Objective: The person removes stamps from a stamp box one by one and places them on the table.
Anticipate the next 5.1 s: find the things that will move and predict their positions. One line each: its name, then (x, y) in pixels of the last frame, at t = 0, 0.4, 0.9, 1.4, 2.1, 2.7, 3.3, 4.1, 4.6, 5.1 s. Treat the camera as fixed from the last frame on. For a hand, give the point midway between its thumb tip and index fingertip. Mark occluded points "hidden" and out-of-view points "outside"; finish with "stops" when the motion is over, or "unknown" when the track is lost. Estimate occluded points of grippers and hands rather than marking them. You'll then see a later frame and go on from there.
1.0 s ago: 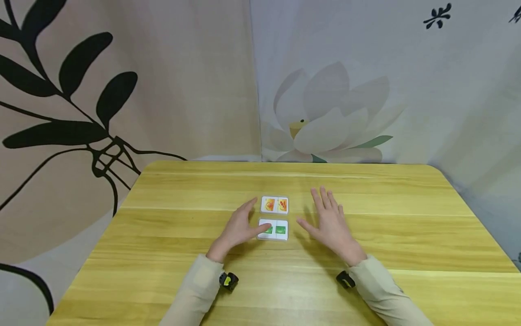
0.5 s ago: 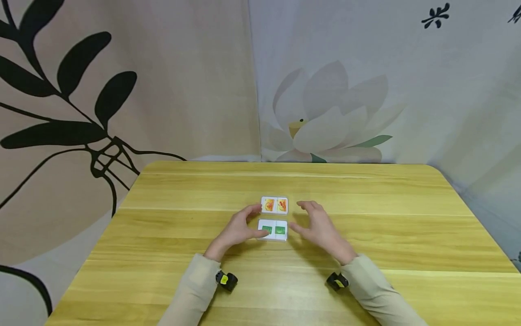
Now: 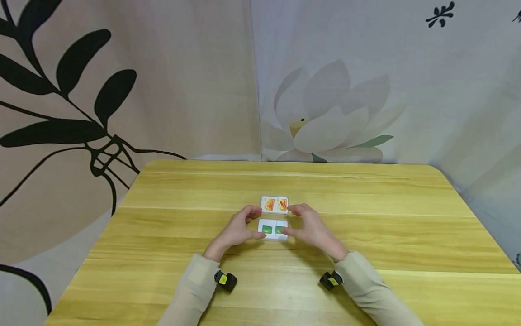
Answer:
clear plastic box lid: (273, 229) (273, 229) (273, 229) (272, 228) (272, 228) (273, 228) (273, 228) (277, 226) (288, 227) (302, 226)
right hand: (280, 220) (277, 223) (274, 228) (272, 231) (272, 230) (272, 230) (272, 229) (280, 225) (293, 225) (306, 225)

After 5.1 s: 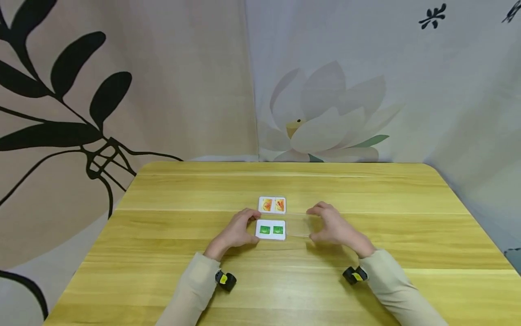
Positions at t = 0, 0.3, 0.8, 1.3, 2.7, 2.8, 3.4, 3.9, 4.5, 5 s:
clear plastic box lid: (300, 226) (309, 226) (321, 226) (330, 229) (345, 232) stops
right hand: (304, 225) (313, 224) (323, 225) (331, 228) (343, 232) (343, 232) (343, 232) (336, 225) (322, 222) (310, 221)

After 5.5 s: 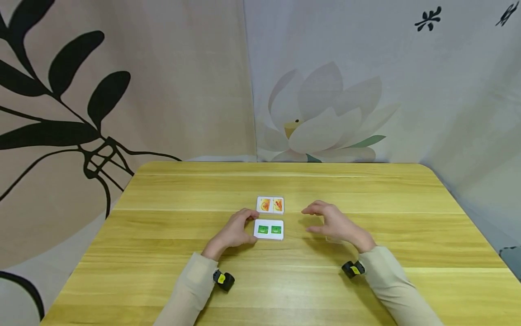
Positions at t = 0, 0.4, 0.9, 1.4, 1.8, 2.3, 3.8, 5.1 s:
right hand: (299, 221) (293, 220) (286, 221) (278, 224) (273, 226) (272, 228) (273, 228) (280, 225)

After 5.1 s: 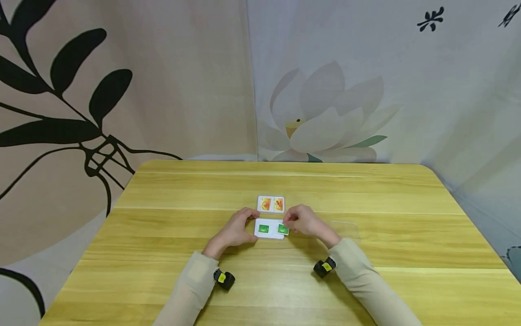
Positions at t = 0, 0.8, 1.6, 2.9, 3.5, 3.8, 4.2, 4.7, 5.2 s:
green stamp: (283, 229) (296, 229) (307, 228) (314, 230) stops
right hand: (280, 225) (293, 225) (304, 224) (312, 224) (311, 223) (309, 220) (297, 219) (284, 219) (273, 221)

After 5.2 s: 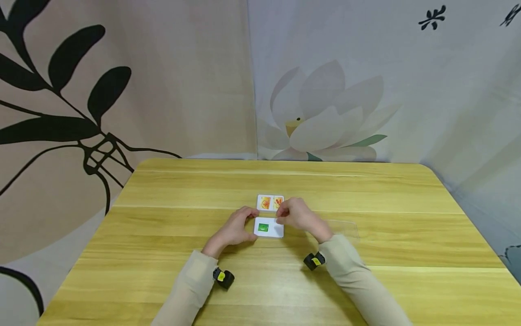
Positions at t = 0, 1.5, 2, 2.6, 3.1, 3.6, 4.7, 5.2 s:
green stamp: (264, 227) (264, 227) (263, 227) (263, 227) (266, 227) (270, 226) (291, 224) (295, 224)
right hand: (272, 220) (261, 226) (261, 226) (261, 226) (263, 223) (269, 222) (289, 220) (293, 221)

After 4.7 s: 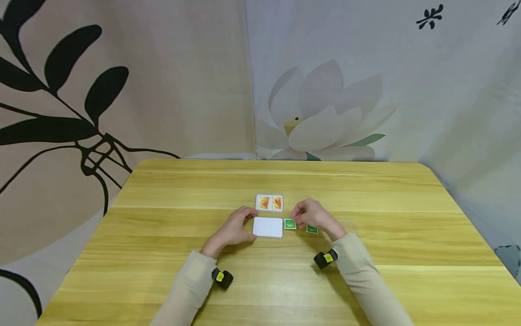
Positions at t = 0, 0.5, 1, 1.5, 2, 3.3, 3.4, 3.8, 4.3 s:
left hand: (253, 226) (253, 226) (252, 226) (253, 226) (266, 216) (322, 222) (323, 223) (325, 226) (325, 227)
right hand: (288, 220) (292, 221) (293, 221) (294, 219) (308, 212) (344, 222) (345, 223) (345, 228) (345, 230)

